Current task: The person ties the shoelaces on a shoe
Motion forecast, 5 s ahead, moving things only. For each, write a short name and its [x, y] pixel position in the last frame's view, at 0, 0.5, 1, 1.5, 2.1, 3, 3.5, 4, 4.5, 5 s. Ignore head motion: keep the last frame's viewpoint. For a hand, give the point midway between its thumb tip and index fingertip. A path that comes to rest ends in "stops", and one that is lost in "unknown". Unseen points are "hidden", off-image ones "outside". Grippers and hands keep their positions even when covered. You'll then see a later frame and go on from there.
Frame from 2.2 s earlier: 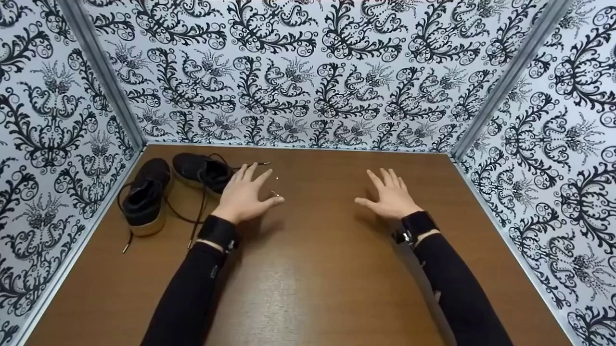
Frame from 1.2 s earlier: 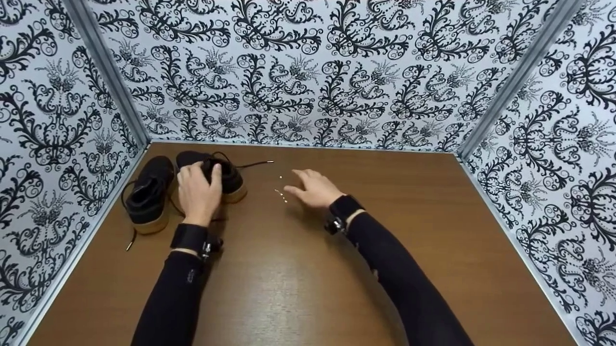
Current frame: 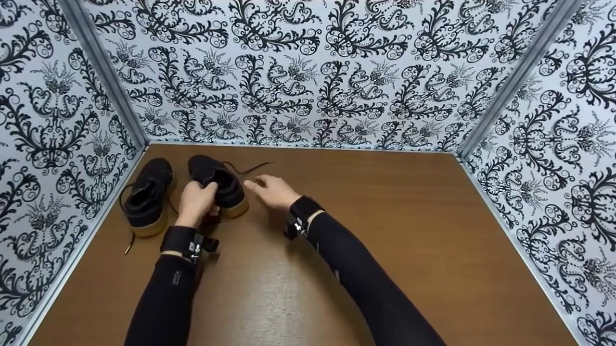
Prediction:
black sneaker with tan sole: [218, 185] [241, 193] [275, 204] [306, 219] [316, 236] [319, 255] stops
black shoelace: [236, 172] [255, 177] [284, 182] [315, 198] [325, 214] [325, 232] [324, 233] [319, 233] [311, 230] [314, 231]
left hand: [214, 190] [234, 201] [268, 210] [296, 226] [306, 242] [308, 264] [308, 266] [300, 241] [272, 211] [286, 221]
right hand: [252, 183] [257, 196] [291, 210] [325, 228] [339, 247] [346, 264] [339, 263] [333, 243] stops

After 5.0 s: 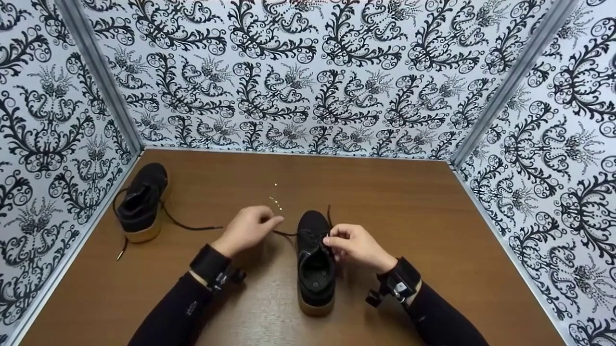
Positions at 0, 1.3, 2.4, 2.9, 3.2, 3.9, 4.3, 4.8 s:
black shoelace: [309, 236] [316, 237] [329, 226] [330, 219] [331, 218] [331, 215] stops
left hand: [281, 227] [309, 233] [308, 206] [322, 210] [322, 206] [312, 187] [309, 183] [321, 190]
right hand: [328, 247] [334, 233] [337, 205] [331, 202] [332, 201] [335, 192] [336, 186] [338, 187]

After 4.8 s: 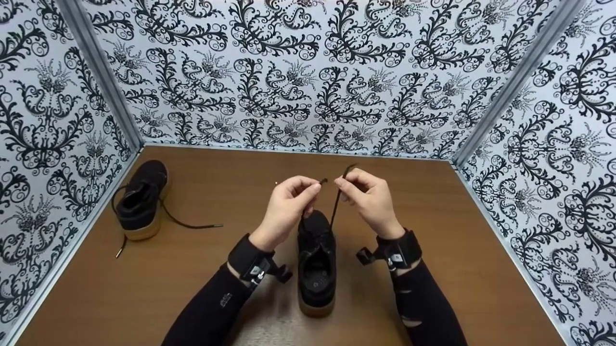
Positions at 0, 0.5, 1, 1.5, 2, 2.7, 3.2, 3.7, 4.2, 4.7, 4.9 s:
black shoelace: [333, 212] [334, 212] [334, 212] [333, 212] [329, 207] [323, 203] [324, 199] [322, 202] [321, 204] [321, 209] [321, 209]
left hand: [322, 189] [326, 195] [330, 198] [339, 209] [334, 208] [325, 204] [325, 202] [323, 201] stops
right hand: [339, 186] [340, 187] [340, 188] [339, 188] [338, 186] [337, 205] [351, 192] [332, 209] [327, 213] [332, 222] [330, 229]

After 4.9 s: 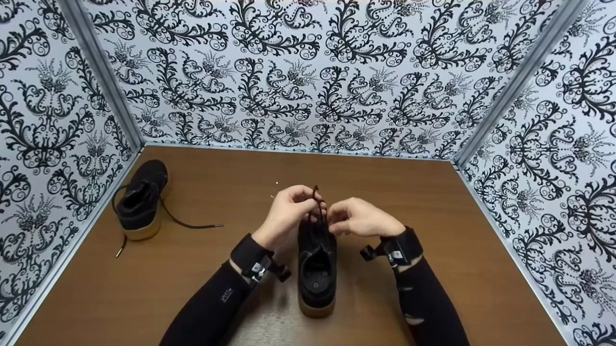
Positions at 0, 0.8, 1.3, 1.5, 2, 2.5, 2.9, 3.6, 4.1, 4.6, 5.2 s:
black shoelace: [321, 210] [320, 210] [320, 214] [319, 222] [318, 233] [316, 234] [316, 237] [316, 238] [317, 242] stops
left hand: [320, 205] [318, 199] [308, 204] [305, 210] [292, 231] [294, 231] [302, 243] [286, 244] [277, 253] [272, 257] [279, 248]
right hand: [330, 229] [334, 225] [353, 218] [359, 218] [359, 225] [337, 243] [335, 246] [352, 243] [358, 241] [370, 242] [366, 239]

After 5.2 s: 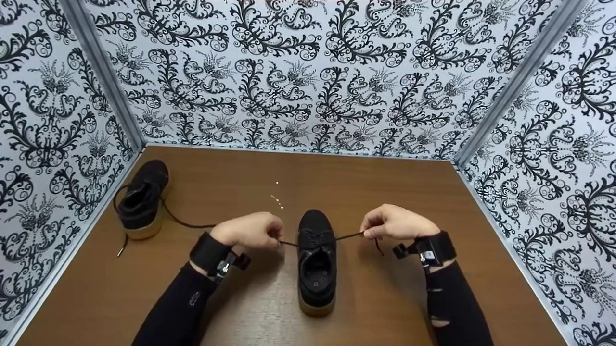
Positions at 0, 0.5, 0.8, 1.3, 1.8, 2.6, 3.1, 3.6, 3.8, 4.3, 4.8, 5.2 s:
left hand: [279, 247] [290, 253] [294, 256] [298, 251] [295, 230] [305, 214] [295, 209] [294, 224] [294, 226] [296, 223] [301, 221] [307, 225]
right hand: [365, 238] [360, 233] [357, 231] [356, 231] [350, 219] [348, 205] [351, 203] [347, 218] [349, 217] [357, 198] [355, 201] [353, 208]

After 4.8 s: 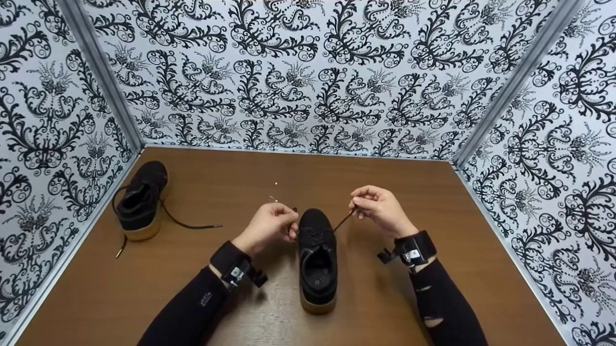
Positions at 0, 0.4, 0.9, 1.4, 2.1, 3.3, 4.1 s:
right hand: [353, 201] [351, 209] [352, 205] [346, 191] [319, 208] [317, 220] [314, 242]

